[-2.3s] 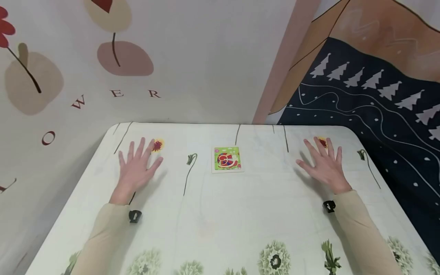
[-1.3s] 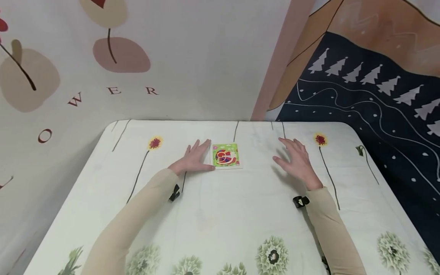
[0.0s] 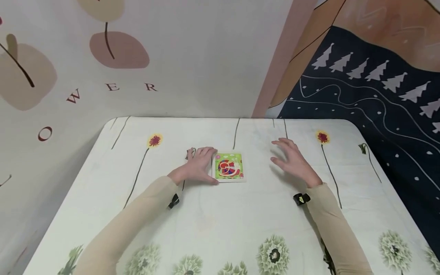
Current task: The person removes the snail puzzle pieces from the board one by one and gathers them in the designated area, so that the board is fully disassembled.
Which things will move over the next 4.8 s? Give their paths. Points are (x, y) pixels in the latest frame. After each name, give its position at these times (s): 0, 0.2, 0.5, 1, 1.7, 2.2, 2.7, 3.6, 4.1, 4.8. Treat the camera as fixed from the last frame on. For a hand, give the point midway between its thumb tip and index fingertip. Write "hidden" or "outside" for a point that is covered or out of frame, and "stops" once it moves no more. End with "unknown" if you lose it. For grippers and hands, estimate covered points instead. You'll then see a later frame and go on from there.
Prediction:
pink and green corner puzzle piece: (219, 157) (219, 157) (219, 157) (219, 157) (219, 157) (219, 157) (219, 157) (218, 149) stops
right hand: (266, 151) (257, 153) (244, 153) (228, 154) (222, 152) (218, 155) (214, 158) (213, 159) stops

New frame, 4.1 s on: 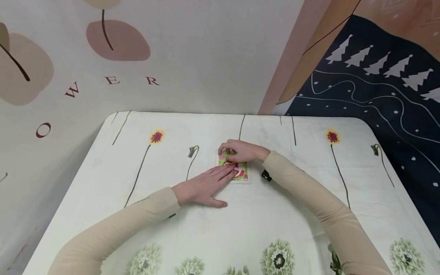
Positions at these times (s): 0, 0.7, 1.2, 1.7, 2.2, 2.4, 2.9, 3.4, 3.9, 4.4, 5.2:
pink and green corner puzzle piece: (223, 157) (223, 156) (223, 155) (223, 156) (224, 154) (225, 153) (232, 151) (242, 148) (250, 145) (263, 142) (267, 139)
right hand: (217, 157) (214, 156) (215, 155) (215, 154) (216, 153) (216, 152) (225, 147) (235, 144) (243, 139) (258, 137) (259, 134)

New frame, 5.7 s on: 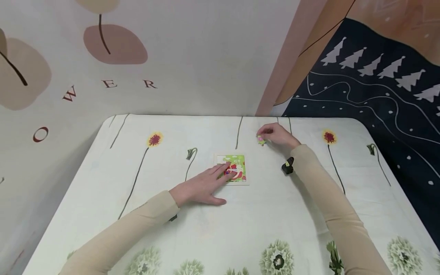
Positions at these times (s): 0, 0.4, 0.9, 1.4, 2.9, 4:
right hand: (253, 135) (253, 135) (254, 133) (252, 140) (222, 157) (221, 160)

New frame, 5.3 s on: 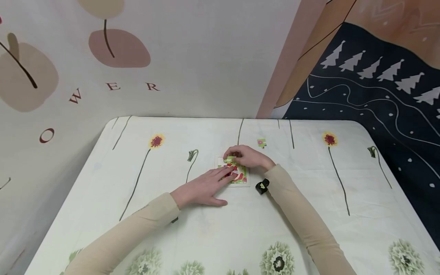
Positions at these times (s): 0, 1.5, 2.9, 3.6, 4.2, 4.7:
green edge puzzle piece: (231, 160) (244, 159) (270, 150) (273, 146) (274, 143) (273, 142)
right hand: (223, 160) (240, 155) (266, 146) (268, 142) (270, 139) (271, 139)

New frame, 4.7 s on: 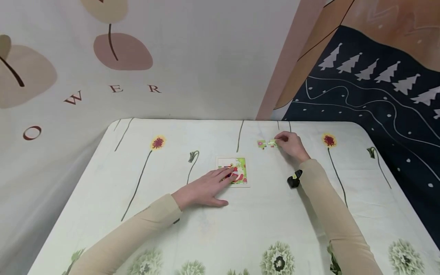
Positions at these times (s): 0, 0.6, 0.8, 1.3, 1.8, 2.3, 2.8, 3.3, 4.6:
right hand: (271, 140) (272, 140) (271, 140) (264, 143) (254, 147) (243, 152) (235, 157) (231, 160) (232, 160)

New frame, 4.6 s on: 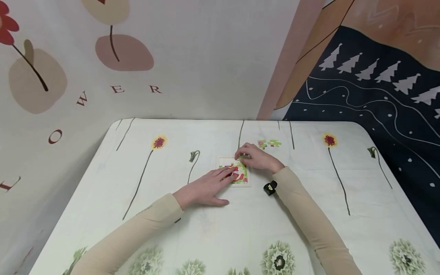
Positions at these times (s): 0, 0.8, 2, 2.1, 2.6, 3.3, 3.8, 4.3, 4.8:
light green corner puzzle piece: (243, 161) (242, 162) (248, 160) (249, 160) (255, 157) (265, 156) (273, 152) (282, 147) (287, 146)
right hand: (232, 160) (233, 158) (242, 154) (243, 154) (249, 152) (260, 150) (268, 147) (278, 142) (282, 140)

